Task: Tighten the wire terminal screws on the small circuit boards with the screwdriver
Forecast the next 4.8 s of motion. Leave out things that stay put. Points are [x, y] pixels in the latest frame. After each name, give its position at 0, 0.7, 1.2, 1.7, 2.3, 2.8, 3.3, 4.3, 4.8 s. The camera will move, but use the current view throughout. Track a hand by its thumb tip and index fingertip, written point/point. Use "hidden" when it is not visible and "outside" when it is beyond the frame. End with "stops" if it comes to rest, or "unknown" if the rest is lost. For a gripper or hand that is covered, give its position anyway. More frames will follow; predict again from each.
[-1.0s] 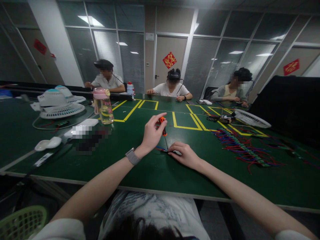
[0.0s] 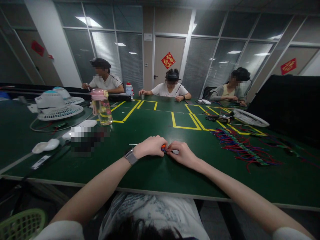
orange-handled screwdriver: [159, 147] [159, 147] [158, 140] [147, 118] [145, 116] [147, 118] stops
small dark circuit board: [169, 153] [167, 153] [167, 153] [167, 153] [165, 152] [174, 156] [249, 175] [253, 176] [253, 177]
red and blue wire pair: [166, 151] [168, 151] [169, 142] [168, 138] [156, 144] [164, 150] [231, 166] [237, 167] [238, 168]
left hand: [163, 154]/[164, 150] [163, 155]/[164, 151] [165, 149]/[166, 141] [152, 116]/[155, 117] [150, 115]/[153, 115] [151, 116]/[155, 116] [153, 117]/[156, 118] stops
right hand: [168, 153]/[167, 155] [168, 152]/[167, 154] [177, 145]/[176, 147] [177, 143]/[177, 143] [167, 149]/[167, 150] [176, 154]/[176, 156] [253, 178]/[252, 177] [260, 181]/[259, 180] [260, 182]/[260, 183]

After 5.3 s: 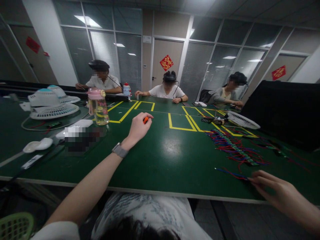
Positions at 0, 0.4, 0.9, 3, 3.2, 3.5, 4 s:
small dark circuit board: [245, 179] [262, 174] [256, 166] hidden [246, 159] [246, 159] [243, 157]
red and blue wire pair: [231, 173] [249, 169] [245, 165] hidden hidden hidden hidden
right hand: [252, 184]/[248, 184] [271, 186]/[264, 180] [264, 181]/[256, 168] unknown

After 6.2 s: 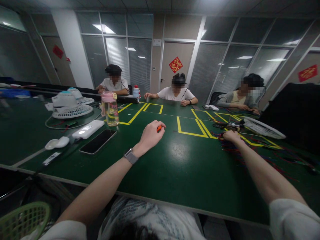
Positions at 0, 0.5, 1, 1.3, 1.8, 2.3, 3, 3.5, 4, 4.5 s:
orange-handled screwdriver: [159, 128] [159, 128] [159, 128] [160, 128] [161, 129] [163, 134] [168, 136] [169, 137] [170, 138] [175, 139]
small dark circuit board: [222, 137] [217, 135] [205, 133] [198, 132] [187, 133] [173, 157] stops
left hand: [163, 129]/[165, 129] [163, 128]/[166, 129] [163, 128]/[166, 129] [163, 129]/[166, 129] [164, 129]/[168, 130] [165, 122]/[167, 119] [170, 127]/[170, 124] [171, 128]/[171, 125] [173, 130]/[173, 127] [180, 129]/[185, 128]

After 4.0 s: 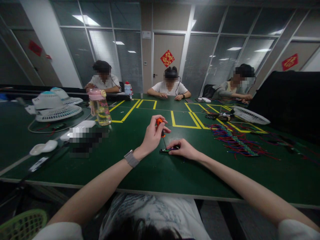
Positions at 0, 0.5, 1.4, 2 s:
left hand: [165, 123]/[165, 121] [171, 122]/[177, 120] [168, 121]/[172, 119] [168, 120]/[172, 119]

